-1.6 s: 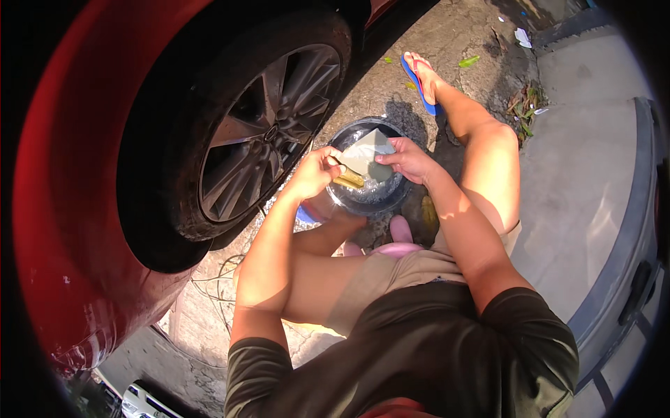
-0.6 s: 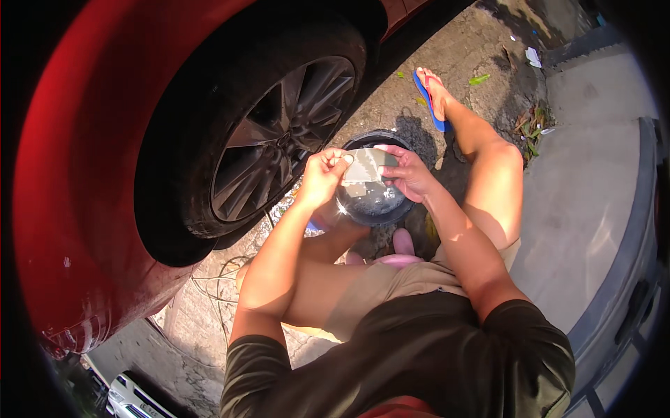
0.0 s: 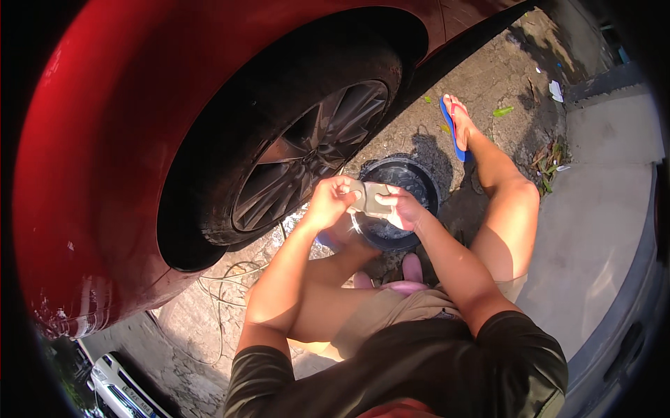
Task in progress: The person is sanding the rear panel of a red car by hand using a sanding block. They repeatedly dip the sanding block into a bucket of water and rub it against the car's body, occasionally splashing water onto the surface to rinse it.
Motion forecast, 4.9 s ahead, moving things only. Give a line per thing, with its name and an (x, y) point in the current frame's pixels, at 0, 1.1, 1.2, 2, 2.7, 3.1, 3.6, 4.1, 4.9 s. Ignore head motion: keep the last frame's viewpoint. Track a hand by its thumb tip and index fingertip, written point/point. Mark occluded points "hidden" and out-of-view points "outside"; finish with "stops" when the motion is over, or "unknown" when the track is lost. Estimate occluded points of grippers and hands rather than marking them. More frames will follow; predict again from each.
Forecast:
folded grey sandpaper: (374, 199) (391, 188) (390, 182) (41, 215) (44, 284) (41, 283) (43, 294) hidden (105, 270)
left hand: (361, 194)/(360, 190) (356, 188)/(348, 181) (353, 189)/(345, 182) (333, 221)/(321, 208) (347, 202)/(335, 190) stops
right hand: (377, 194)/(366, 184) (403, 183)/(403, 175) (400, 177)/(398, 167) (102, 234)/(51, 218) (75, 280)/(50, 283) (74, 281)/(46, 282) (69, 294)/(43, 297) unknown

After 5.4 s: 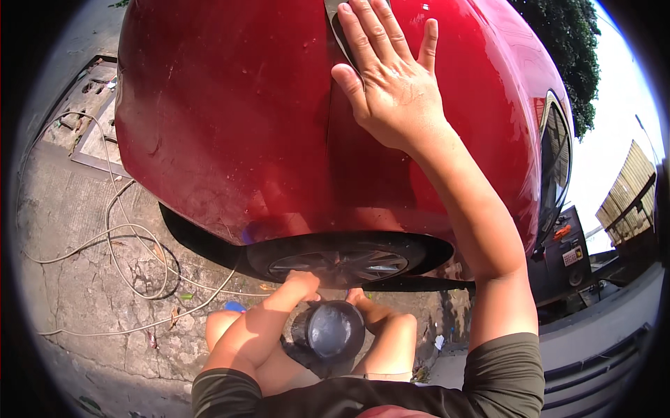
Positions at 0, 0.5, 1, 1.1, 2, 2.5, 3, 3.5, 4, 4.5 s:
folded grey sandpaper: (355, 28) (350, 183) (380, 240) (365, 290) (328, 320) (315, 330) (458, 182) (382, 211) (335, 219) (327, 229)
left hand: (319, 302)/(313, 287) (322, 307)/(320, 289) (345, 256)/(340, 240) (368, 189)/(357, 140) (395, 163)/(395, 78) (402, 133)/(402, 44) (313, 282)/(320, 259) (326, 310)/(322, 292) (329, 313)/(324, 297) (332, 317)/(326, 300)
right hand: (332, 103)/(335, 44) (345, 200)/(333, 153) (369, 275)/(372, 231) (357, 303)/(356, 272) (349, 307)/(342, 305) (336, 317)/(328, 315) (429, 213)/(444, 167) (369, 237)/(364, 209) (341, 243)/(323, 218) (338, 251)/(324, 225)

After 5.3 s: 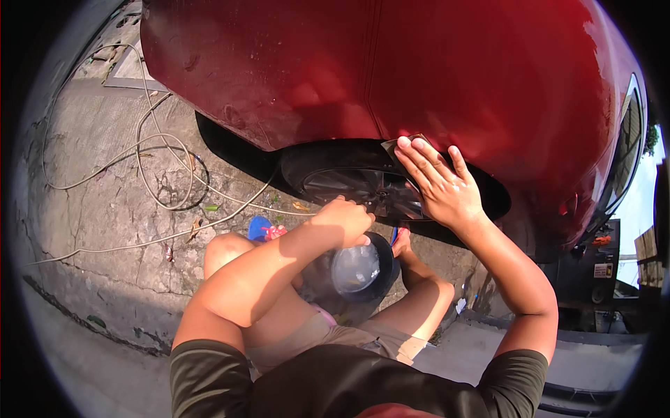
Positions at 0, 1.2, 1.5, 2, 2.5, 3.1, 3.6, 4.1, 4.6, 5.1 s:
folded grey sandpaper: (409, 156) (518, 210) (462, 193) (377, 248) (348, 256) (478, 215) (443, 218) (447, 220) (453, 220) (447, 217)
small pink plastic stool: (326, 316) (326, 316) (326, 316) (326, 316) (269, 323) (319, 315) stops
left hand: (364, 243)/(363, 223) (457, 3)/outside outside (340, 273)/(345, 254) (248, 325)/(260, 320) (505, 153)/(545, 163) (504, 162)/(546, 163) (505, 167)/(546, 168) unknown
right hand: (407, 181)/(395, 146) (504, 189)/(522, 206) (457, 216)/(476, 198) (376, 248)/(378, 242) (350, 257)/(355, 252) (476, 206)/(480, 216) (444, 221)/(442, 219) (448, 221)/(448, 221) (457, 217)/(450, 217) (452, 221)/(443, 218)

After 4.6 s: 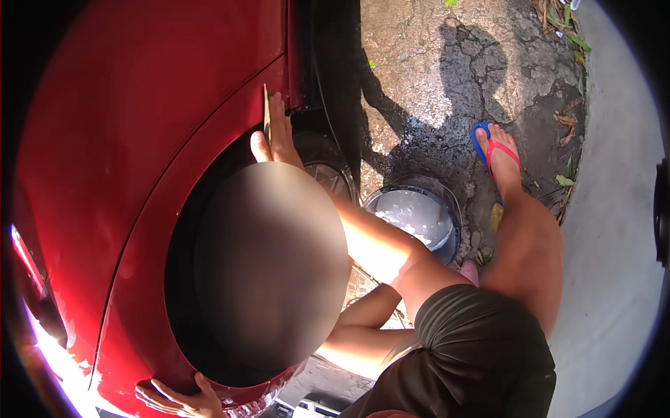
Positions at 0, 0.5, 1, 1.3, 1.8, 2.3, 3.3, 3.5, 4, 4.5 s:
folded grey sandpaper: (267, 113) (276, 105) (247, 113) (276, 76) (283, 101) (234, 106) (256, 97) (278, 109) (337, 79) (367, 217)
right hand: (250, 143)/(269, 104) (270, 111)/(288, 84) (249, 116)/(266, 74) (258, 97)/(278, 64) (281, 119)/(286, 84) (221, 136)/(241, 85) (250, 112)/(267, 75) (280, 116)/(288, 86) (342, 94)/(328, 78) (371, 214)/(358, 207)

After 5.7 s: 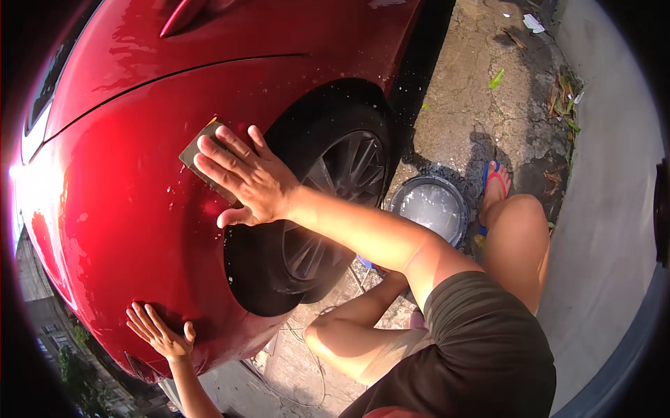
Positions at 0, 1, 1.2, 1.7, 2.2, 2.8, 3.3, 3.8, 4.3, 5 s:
folded grey sandpaper: (213, 159) (290, 78) (209, 301) (220, 186) (223, 312) (217, 176) (212, 295) (200, 276) (189, 256) (208, 131)
left hand: (187, 322)/(143, 304) (190, 322)/(144, 306) (192, 314)/(148, 294) (184, 318)/(139, 313) (184, 317)/(139, 315) (177, 312)/(134, 312) unknown
right hand: (236, 184)/(247, 107) (227, 229)/(208, 154) (241, 303)/(198, 266) (244, 267)/(213, 226) (240, 277)/(209, 226) (230, 277)/(196, 233) (222, 294)/(190, 249) (228, 256)/(213, 187) (231, 304)/(185, 268) (214, 182)/(216, 92)

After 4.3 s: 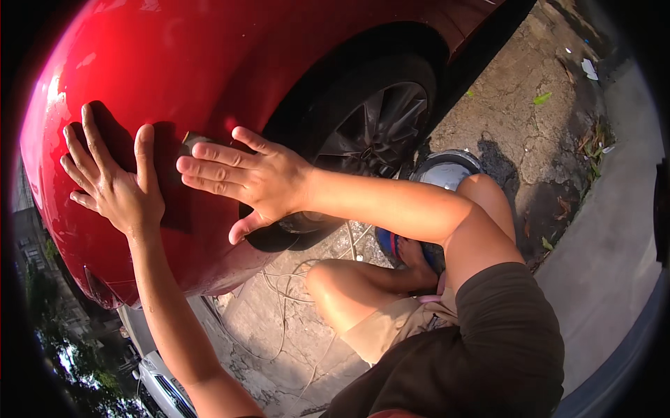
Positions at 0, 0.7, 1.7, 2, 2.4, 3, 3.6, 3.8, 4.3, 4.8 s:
folded grey sandpaper: (203, 149) (297, 7) outside outside outside (387, 86) (362, 222) (378, 204) (374, 196) (392, 183)
left hand: (153, 121)/(88, 103) (154, 123)/(93, 106) (165, 113)/(89, 99) (168, 115)/(95, 99) (174, 114)/(102, 97) (194, 117)/(134, 106) (303, 152)/(282, 115) (360, 206)/(361, 192) (355, 195)/(357, 189) (342, 174)/(347, 183)
right hand: (235, 223)/(195, 160) (279, 63)/outside (338, 45)/outside (328, 40)/outside (296, 53)/outside (422, 62)/(398, 59) (358, 214)/(349, 193) (375, 196)/(369, 175) (383, 204)/(371, 188) (394, 198)/(370, 178)

